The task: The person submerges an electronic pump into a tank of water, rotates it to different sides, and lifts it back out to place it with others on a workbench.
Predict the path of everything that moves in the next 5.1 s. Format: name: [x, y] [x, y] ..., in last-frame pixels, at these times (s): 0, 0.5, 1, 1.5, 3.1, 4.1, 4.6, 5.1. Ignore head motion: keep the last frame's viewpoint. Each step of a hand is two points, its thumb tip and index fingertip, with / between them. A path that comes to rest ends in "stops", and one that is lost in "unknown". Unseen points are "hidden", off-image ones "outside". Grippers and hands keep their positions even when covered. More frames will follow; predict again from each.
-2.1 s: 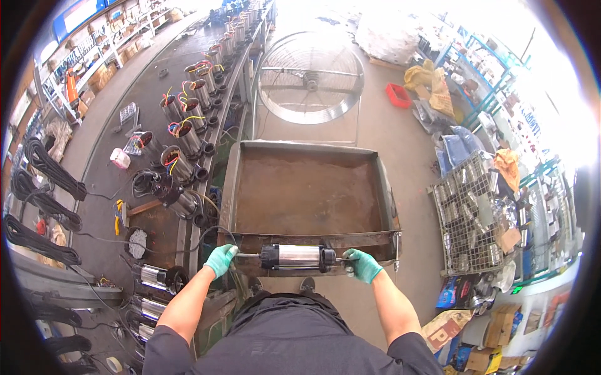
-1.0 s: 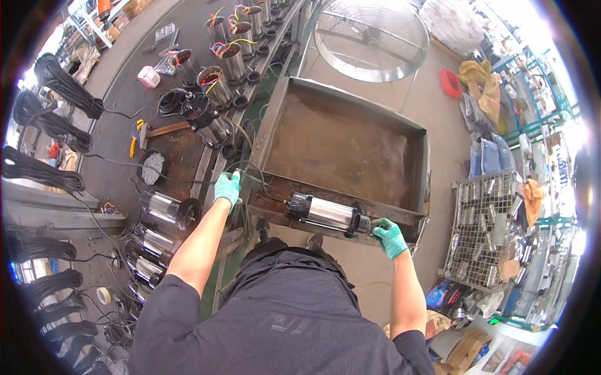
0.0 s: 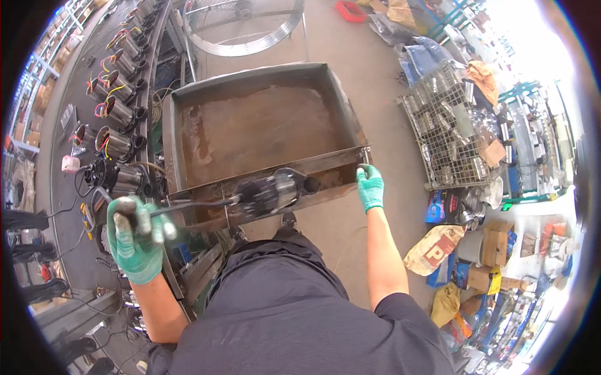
steel and black pump with cable: [272, 192] [287, 189] [259, 195] [238, 203] [124, 237] stops
steel and black pump with cable: [117, 177] [117, 177] [117, 177] [117, 177] [117, 177] [121, 176] [127, 194] [232, 202]
left hand: [119, 218]/[132, 201] [174, 202]/[187, 174] [114, 219]/[117, 205] [106, 237]/[108, 226] [77, 237]/[79, 235] [99, 165]/[101, 160] [108, 176]/[119, 178] [163, 191]/[179, 198]
right hand: [359, 169]/[360, 166] [317, 176]/[320, 171] [308, 173]/[313, 167] [293, 182]/[297, 173] [141, 206]/[151, 199] [232, 203]/[234, 205] [275, 207]/[272, 208] [288, 197]/[279, 184]

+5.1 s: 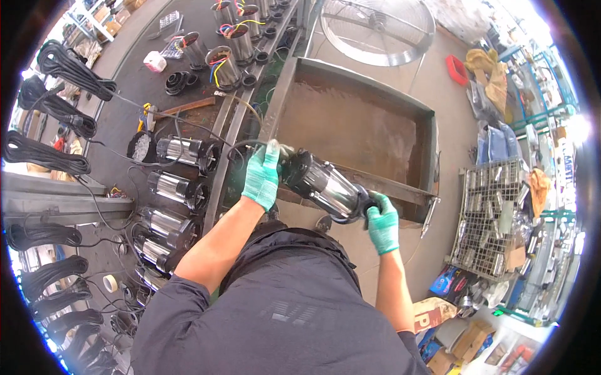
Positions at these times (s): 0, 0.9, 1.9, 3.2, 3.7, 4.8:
left hand: [275, 140]/[284, 155] [296, 188]/[287, 179] [302, 194]/[284, 177] stops
right hand: [372, 208]/[369, 193] [393, 211]/[399, 208] [376, 210]/[375, 207] [380, 203]/[372, 206] [380, 196]/[372, 203] [369, 216]/[373, 202]

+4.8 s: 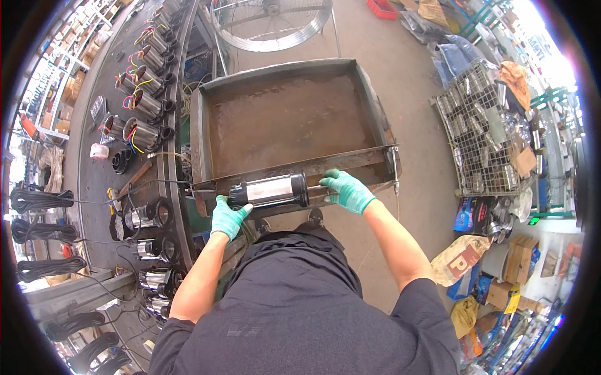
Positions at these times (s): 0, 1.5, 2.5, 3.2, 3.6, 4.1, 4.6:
metal air chuck with hose: [395, 169] [395, 169] [395, 166] [362, 214] [348, 214] [348, 215] [369, 206]
right hand: [327, 197]/[324, 181] [320, 180]/[320, 183] [388, 177]/[407, 173] [349, 178]/[346, 180] [339, 182]/[336, 181] [338, 178]/[334, 182] [357, 176]/[355, 172]

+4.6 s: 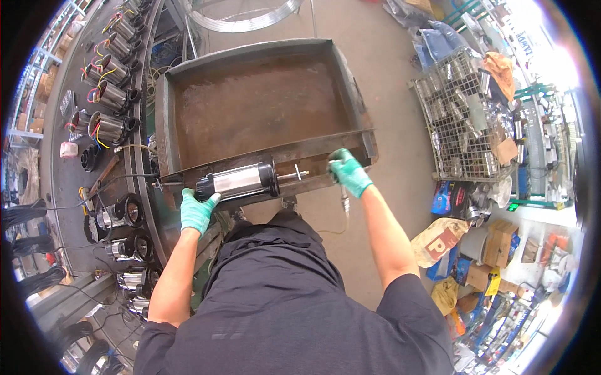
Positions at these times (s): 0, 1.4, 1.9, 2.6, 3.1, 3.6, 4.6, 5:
steel and black pump with cable: [238, 182] [249, 179] [252, 179] [251, 179] stops
metal T-handle valve fitting: [169, 184] [172, 185] [181, 200] [192, 195] [189, 194] [190, 193] stops
metal air chuck with hose: [344, 194] [370, 158] stops
left hand: [217, 196]/[197, 191] [170, 181]/[170, 180] [180, 201]/[181, 200] [189, 194]/[192, 197] [193, 198]/[191, 180] [189, 194]/[195, 182] [199, 195]/[195, 175] [193, 195]/[193, 177]
right hand: [331, 162]/[329, 157] [270, 151]/[274, 149] [274, 151]/[276, 149] [274, 150]/[276, 148] [269, 150]/[272, 151] stops

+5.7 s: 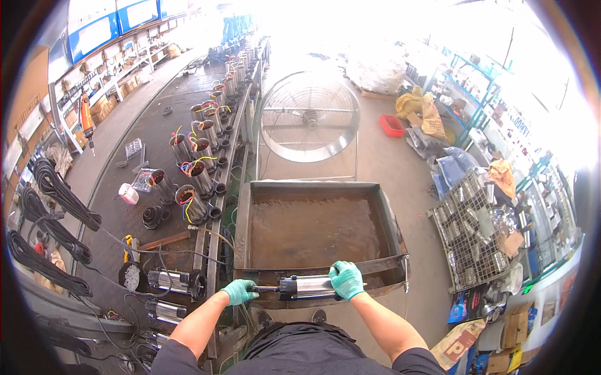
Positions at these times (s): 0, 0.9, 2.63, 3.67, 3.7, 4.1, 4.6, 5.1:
metal T-handle valve fitting: [264, 289] [264, 288] [262, 288] [247, 285] [246, 285] [263, 286] stops
metal air chuck with hose: [407, 273] [407, 273] [407, 273] [407, 273] [407, 273] [397, 266] [288, 306] [240, 310]
left hand: [260, 295]/[259, 287] [258, 278]/[256, 291] [259, 291]/[256, 286] [241, 289]/[234, 272] [240, 290]/[231, 270] [258, 286]/[250, 272] [258, 271]/[267, 272] [241, 276]/[245, 284]

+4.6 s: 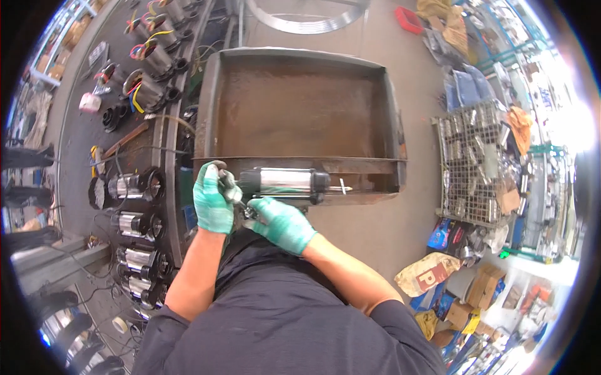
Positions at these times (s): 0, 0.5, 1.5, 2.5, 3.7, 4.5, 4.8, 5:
steel and black pump with cable: [285, 183] [296, 184] [299, 187] [269, 182] [323, 155] [304, 128] [294, 127] [296, 127]
metal T-handle valve fitting: [224, 181] [224, 181] [224, 181] [224, 181] [239, 147] [258, 125] stops
metal air chuck with hose: [248, 213] [203, 211] [201, 211] [404, 189] [390, 189] hidden hidden hidden
left hand: [212, 165]/[224, 165] [206, 167]/[210, 176] [209, 169]/[212, 179] [194, 194]/[190, 192] [212, 211]/[204, 208] [246, 138]/[239, 147] [244, 139]/[237, 149] [241, 142]/[235, 151]
right hand: [252, 218]/[254, 205] [316, 164]/[317, 162] [316, 166]/[317, 164] [397, 204]/[401, 206] [372, 141]/[366, 141] [328, 122]/[331, 109] [322, 122]/[325, 110] [331, 128]/[333, 118]

